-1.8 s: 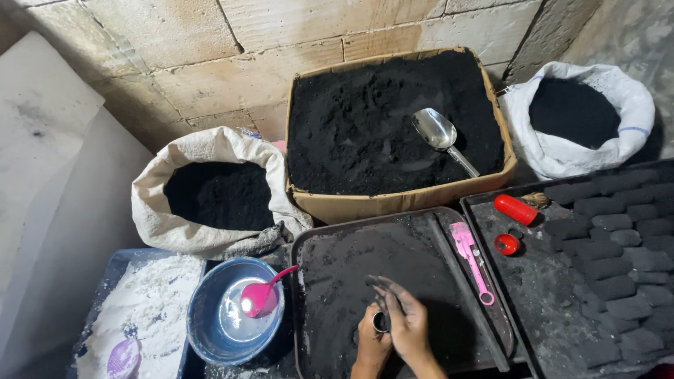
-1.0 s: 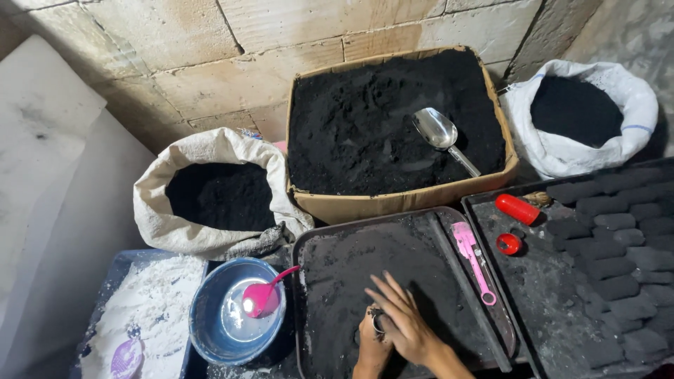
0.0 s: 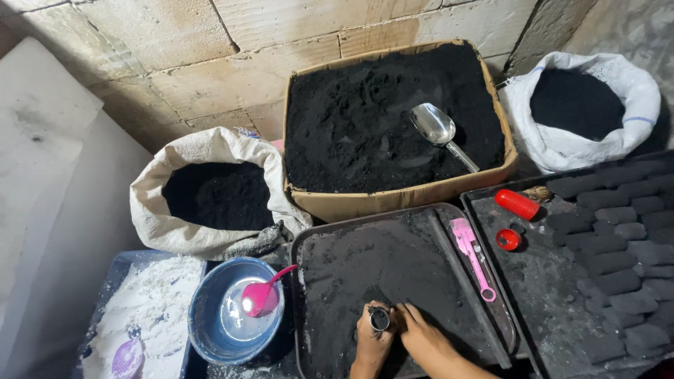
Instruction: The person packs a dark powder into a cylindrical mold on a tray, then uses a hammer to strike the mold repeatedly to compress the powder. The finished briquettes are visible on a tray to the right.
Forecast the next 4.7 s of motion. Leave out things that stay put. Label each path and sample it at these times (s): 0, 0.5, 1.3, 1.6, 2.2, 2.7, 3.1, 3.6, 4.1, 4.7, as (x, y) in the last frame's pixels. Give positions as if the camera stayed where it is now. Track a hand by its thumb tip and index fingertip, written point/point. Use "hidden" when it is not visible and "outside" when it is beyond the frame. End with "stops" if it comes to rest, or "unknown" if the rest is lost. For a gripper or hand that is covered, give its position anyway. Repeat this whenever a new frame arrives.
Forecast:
right hand: (411, 334)/(402, 319) (393, 307)/(388, 301) (392, 318)/(372, 297) (411, 342)/(409, 339) (377, 334)/(367, 307) (383, 339)/(372, 314) (382, 336)/(376, 323) (394, 323)/(388, 311) (405, 326)/(399, 276) (428, 358)/(421, 296)

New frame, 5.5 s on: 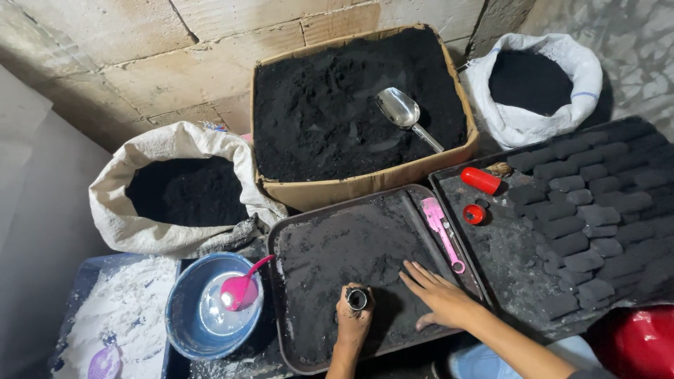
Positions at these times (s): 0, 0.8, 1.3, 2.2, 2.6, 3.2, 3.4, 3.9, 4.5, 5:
right hand: (421, 331)/(402, 275) (385, 268)/(376, 249) (409, 327)/(430, 300) (369, 272)/(365, 250) (400, 280)/(385, 267) (373, 291)/(375, 287) (375, 280)/(368, 276) (362, 303)/(346, 296) (356, 303)/(355, 297) (378, 270)/(380, 248)

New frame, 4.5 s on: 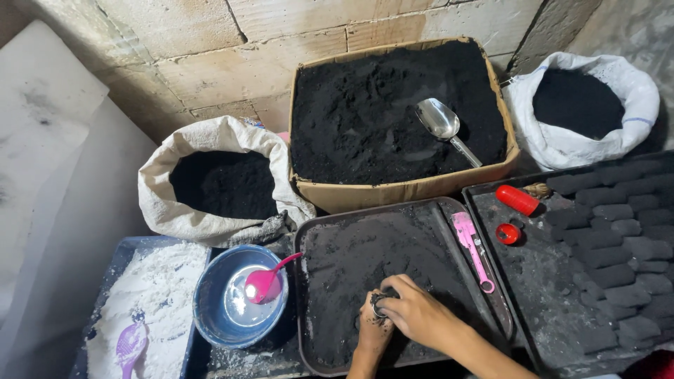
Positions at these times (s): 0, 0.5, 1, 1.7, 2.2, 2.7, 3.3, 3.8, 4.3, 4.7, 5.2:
right hand: (382, 311)/(382, 305) (403, 281)/(407, 258) (400, 313)/(386, 295) (410, 335)/(399, 305) (407, 334)/(404, 329) (393, 301)/(385, 291) (392, 312)/(379, 312) (377, 302)/(377, 295) (378, 312)/(381, 302) (392, 287)/(401, 279) (456, 271)/(462, 269)

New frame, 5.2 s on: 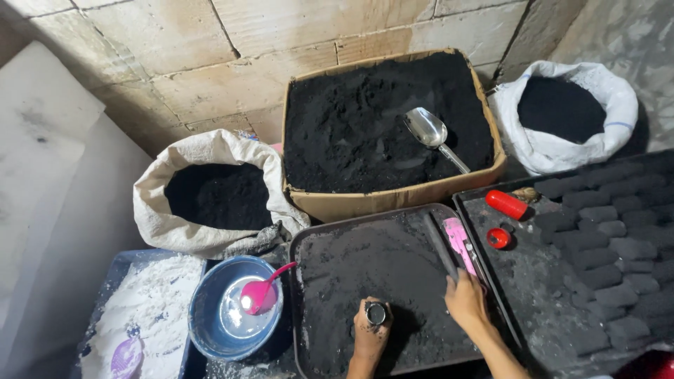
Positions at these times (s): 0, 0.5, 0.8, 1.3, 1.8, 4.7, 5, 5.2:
long dark tamping rod: (458, 282) (447, 254) (425, 265) (392, 276) (366, 272) hidden (344, 291) (371, 294)
right hand: (449, 275)/(455, 273) (440, 248)/(438, 268) (409, 269)/(413, 287) (376, 278)/(387, 293) (365, 235)/(382, 275) (326, 271)/(362, 301) (328, 268)/(356, 305) (335, 290)/(361, 301)

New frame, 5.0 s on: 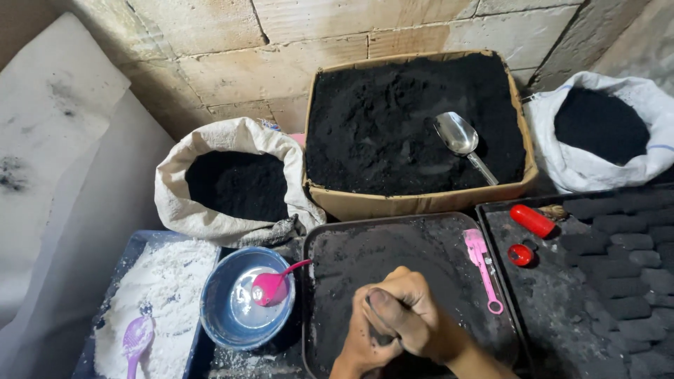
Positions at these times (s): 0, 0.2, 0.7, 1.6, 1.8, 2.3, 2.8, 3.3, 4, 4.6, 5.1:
long dark tamping rod: (386, 326) (398, 316) (423, 315) (440, 306) (442, 300) (433, 301) (399, 327) (410, 322) (403, 324) (411, 320) (391, 340)
right hand: (368, 297)/(391, 336) (369, 317)/(392, 328) (400, 300)/(416, 335) (420, 280)/(437, 319) (425, 276)/(440, 315) (410, 278)/(427, 316) (373, 310)/(400, 341) (386, 306)/(405, 336) (379, 311)/(402, 335) (382, 302)/(417, 330) (360, 325)/(402, 350)

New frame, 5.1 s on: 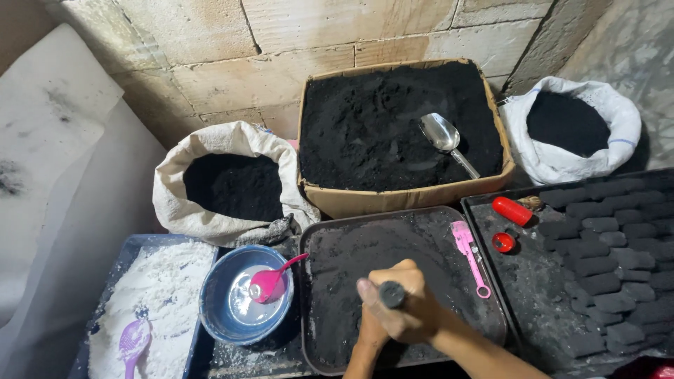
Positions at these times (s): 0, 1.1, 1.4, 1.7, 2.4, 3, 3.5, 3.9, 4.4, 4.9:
long dark tamping rod: (389, 300) (392, 289) (405, 292) (400, 291) (420, 297) (436, 282) (449, 288) (440, 287) (405, 294) (401, 296)
left hand: (396, 296)/(400, 296) (398, 302)/(393, 305) (401, 304)/(401, 296) (399, 301)/(395, 291) (399, 306)/(389, 306) (402, 300)/(389, 307) (402, 294)/(390, 307) (402, 298)/(390, 307) (393, 298)/(394, 303) (404, 299)/(403, 292)
right hand: (360, 287)/(398, 309) (369, 279)/(399, 298) (380, 279)/(402, 300) (377, 276)/(403, 300) (398, 282)/(412, 313) (420, 260)/(428, 296) (433, 263)/(444, 302) (419, 265)/(427, 302) (378, 284)/(399, 309) (376, 286)/(402, 306)

